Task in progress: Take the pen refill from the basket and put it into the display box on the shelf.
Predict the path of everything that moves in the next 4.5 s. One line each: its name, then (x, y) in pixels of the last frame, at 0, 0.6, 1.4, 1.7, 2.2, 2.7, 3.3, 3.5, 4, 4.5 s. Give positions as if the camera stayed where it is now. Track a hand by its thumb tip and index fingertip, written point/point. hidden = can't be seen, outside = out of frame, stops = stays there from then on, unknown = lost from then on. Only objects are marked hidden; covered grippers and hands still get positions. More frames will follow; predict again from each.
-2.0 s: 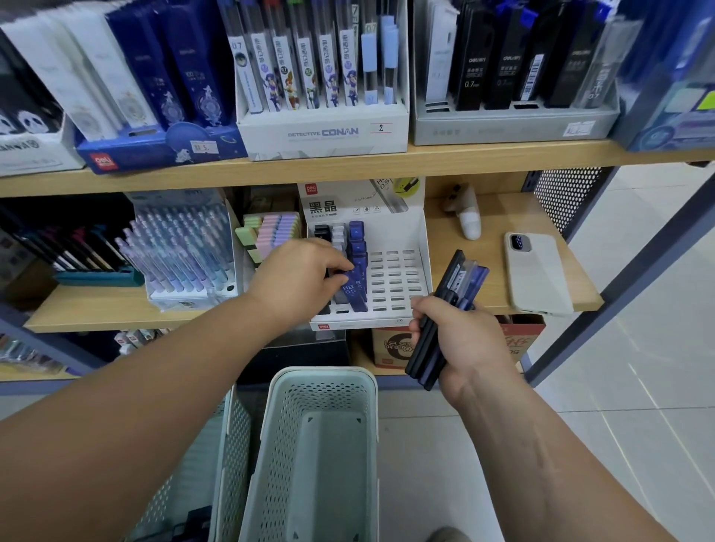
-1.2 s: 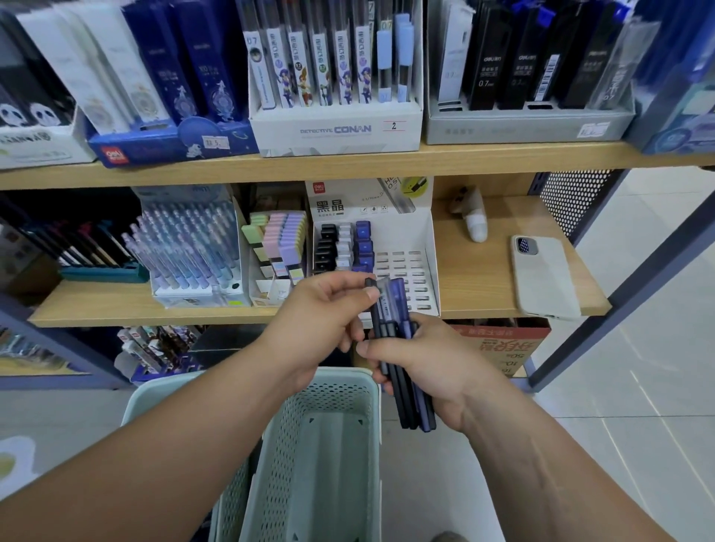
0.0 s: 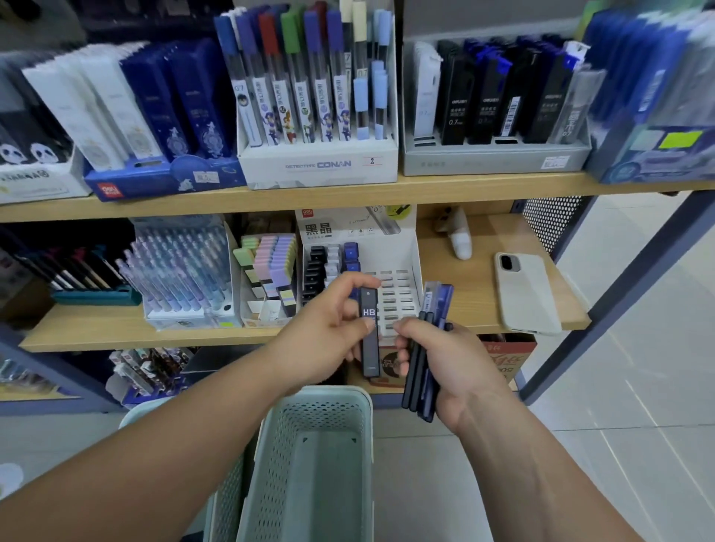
black lead refill case: (369, 331) (379, 256) (368, 256) (370, 256) (374, 258) (370, 254) stops
black lead refill case: hidden hidden hidden hidden hidden hidden (378, 366) (378, 367) (380, 357) (365, 313)
bunch of lead refill cases: (427, 351) (444, 339) (440, 343) (439, 342) (431, 337) (412, 334) (394, 348) (395, 347) (403, 343) (409, 338)
left hand: (373, 320)/(383, 286) (374, 247)/(373, 239) (365, 237)/(365, 233) (368, 235)/(368, 231) (378, 234)/(377, 231) (392, 260)/(390, 275) (390, 322)/(387, 317) (389, 321)/(389, 318) (361, 309)/(376, 304) (345, 278)/(349, 274)
right hand: (393, 328)/(394, 324) (411, 312)/(416, 310) (407, 321)/(413, 313) (407, 321)/(413, 313) (400, 314)/(406, 310) (376, 308)/(388, 309) (349, 336)/(354, 329) (347, 337)/(353, 328) (362, 323)/(365, 317) (373, 319)/(381, 310)

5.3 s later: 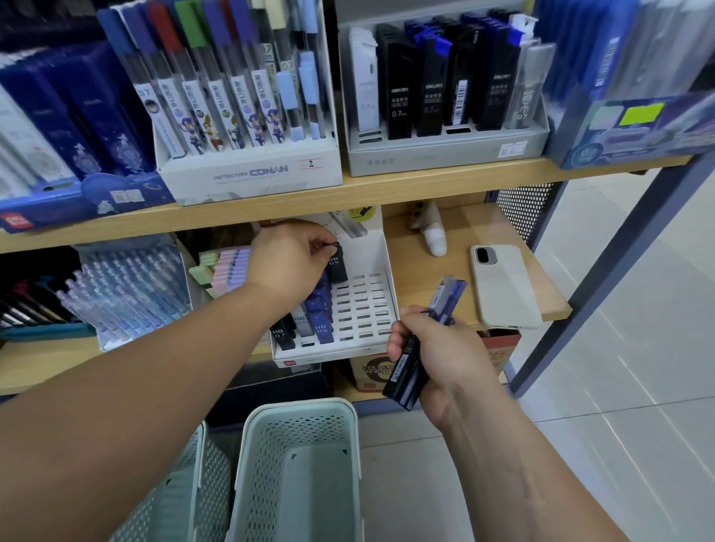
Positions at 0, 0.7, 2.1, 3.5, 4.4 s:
black lead refill case: (336, 264) (340, 271) (324, 275) stops
black lead refill case: (402, 363) (405, 365) (356, 327) (339, 277) (340, 283)
bunch of lead refill cases: (425, 342) (426, 343) (428, 334) (424, 336) (413, 314)
left hand: (330, 242)/(332, 235) (334, 245)/(338, 242) (314, 335)/(332, 340) (338, 264)/(335, 256) (379, 391)/(373, 367)
right hand: (398, 316)/(399, 311) (397, 315)/(399, 311) (387, 300)/(405, 306) (389, 314)/(398, 308) (384, 281)/(379, 311)

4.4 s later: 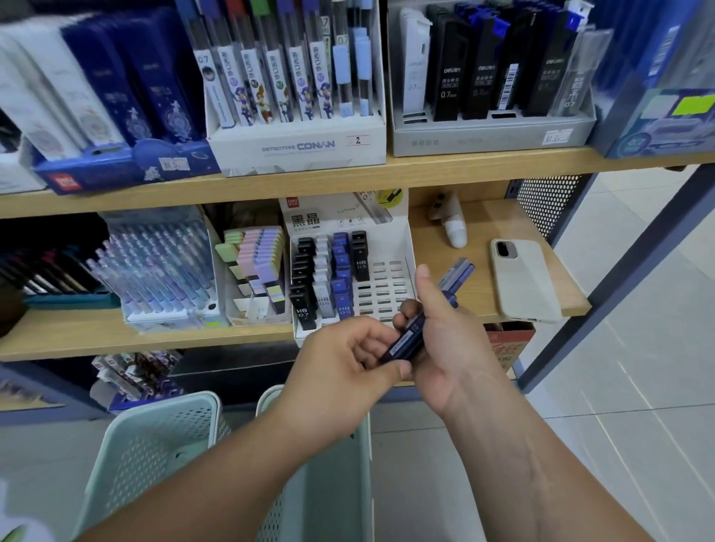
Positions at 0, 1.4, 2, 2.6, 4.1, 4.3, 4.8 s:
blue lead refill case: (411, 333) (386, 266) (380, 247) (379, 246) (385, 248) stops
white translucent lead refill case: hidden (460, 289) (464, 282) (453, 282) (401, 289) (417, 306) (410, 286)
black lead refill case: hidden hidden hidden hidden (436, 363) (441, 361) (448, 370)
bunch of lead refill cases: (442, 297) (453, 333) (451, 328) (444, 329) hidden hidden hidden
left hand: (406, 371)/(401, 347) (378, 246)/(382, 239) (377, 229)/(376, 225) (375, 222)/(377, 222) (373, 287)/(371, 270) (392, 337)/(422, 266) (404, 268)/(412, 255)
right hand: (415, 264)/(408, 293) (422, 299)/(427, 306) (423, 293)/(427, 299) (415, 295)/(419, 301) (418, 290)/(419, 297) (421, 285)/(426, 295) (435, 284)/(428, 299)

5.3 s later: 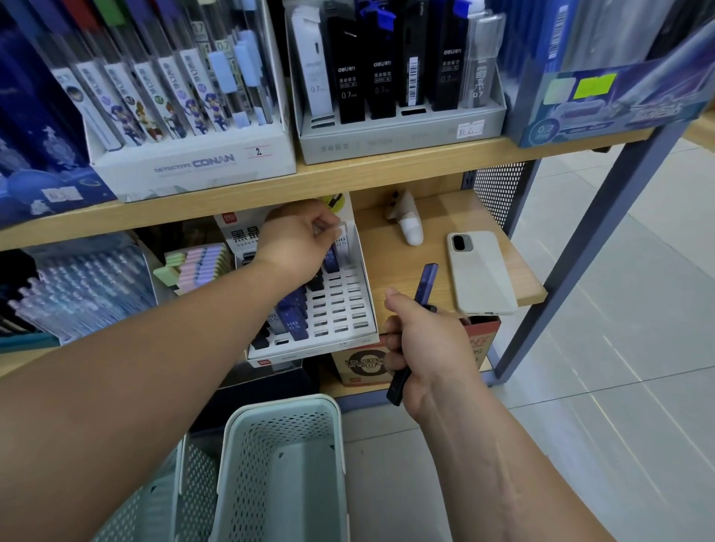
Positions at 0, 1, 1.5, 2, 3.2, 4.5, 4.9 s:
blue lead refill case: (425, 287) (424, 289) (360, 300) (331, 319) (328, 258) stops
black lead refill case: (400, 380) (401, 383) (376, 382) (372, 384) (403, 385) (367, 326) (293, 341)
left hand: (338, 224)/(337, 224) (340, 224)/(344, 224) (357, 256)/(368, 264) (306, 286)/(311, 277) (324, 242)/(329, 235) (342, 359)/(350, 336) (284, 369)/(279, 340)
right hand: (385, 291)/(391, 308) (385, 295)/(391, 310) (340, 330)/(325, 333) (336, 303)/(313, 331) (399, 289)/(390, 303) (379, 276)/(366, 295) (294, 324)/(292, 318)

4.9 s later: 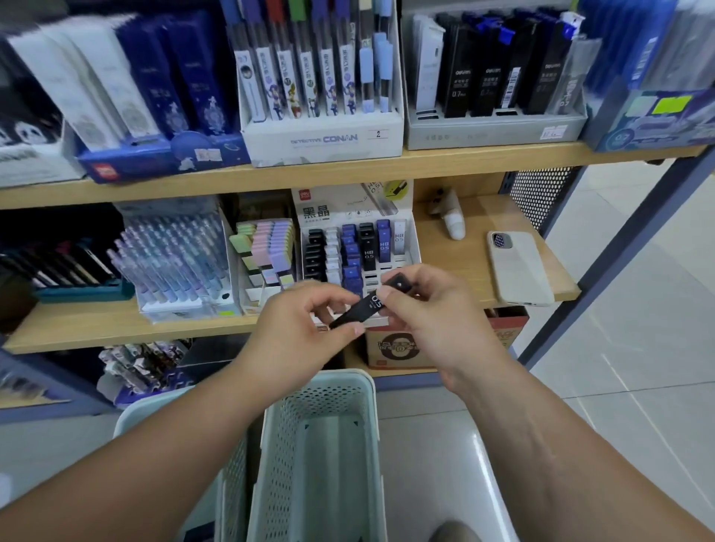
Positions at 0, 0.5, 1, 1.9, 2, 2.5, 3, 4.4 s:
white translucent lead refill case: (399, 237) (399, 237) (399, 237) (398, 237) (400, 237) (403, 240) (409, 231) (333, 293)
black lead refill case: (370, 304) (406, 267) (375, 248) (370, 262) (370, 262) (370, 262) (370, 262) hidden
left hand: (361, 327)/(361, 302) (329, 332)/(315, 258) (329, 333)/(312, 256) (328, 330)/(311, 254) (327, 330)/(312, 254) (323, 331)/(313, 259) (323, 328)/(314, 259) (320, 338)/(311, 257)
right hand: (379, 287)/(379, 282) (418, 244)/(412, 235) (380, 242)/(372, 228) (398, 229)/(396, 216) (402, 230)/(397, 222) (406, 229)/(399, 220) (414, 213)/(413, 212) (336, 280)/(330, 270)

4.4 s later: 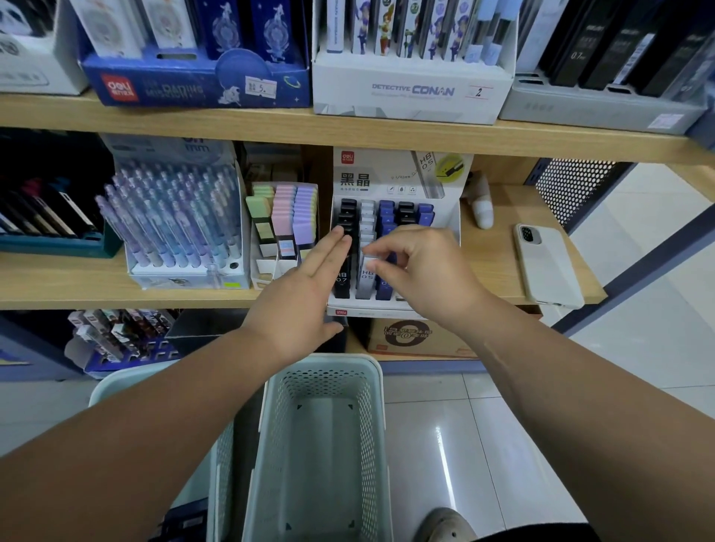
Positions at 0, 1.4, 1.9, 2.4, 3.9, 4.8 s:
white translucent lead refill case: (366, 276) (354, 266) hidden hidden hidden hidden
mint green plastic basket: (160, 438) (160, 438) (162, 468) (158, 467) (160, 457) (162, 458)
bunch of dark lead refill cases: (184, 522) (184, 522) (164, 540) (184, 538) outside (193, 540)
left hand: (342, 323)/(343, 232) (55, 436)/(33, 422) (87, 467)/(71, 496) (81, 470)/(76, 495) (75, 473)/(74, 495) (79, 472)/(70, 497)
right hand: (371, 261)/(365, 249) (231, 404)/(234, 386) (142, 515)/(157, 509) (184, 513)/(204, 498) outside/(187, 526) outside/(185, 531)

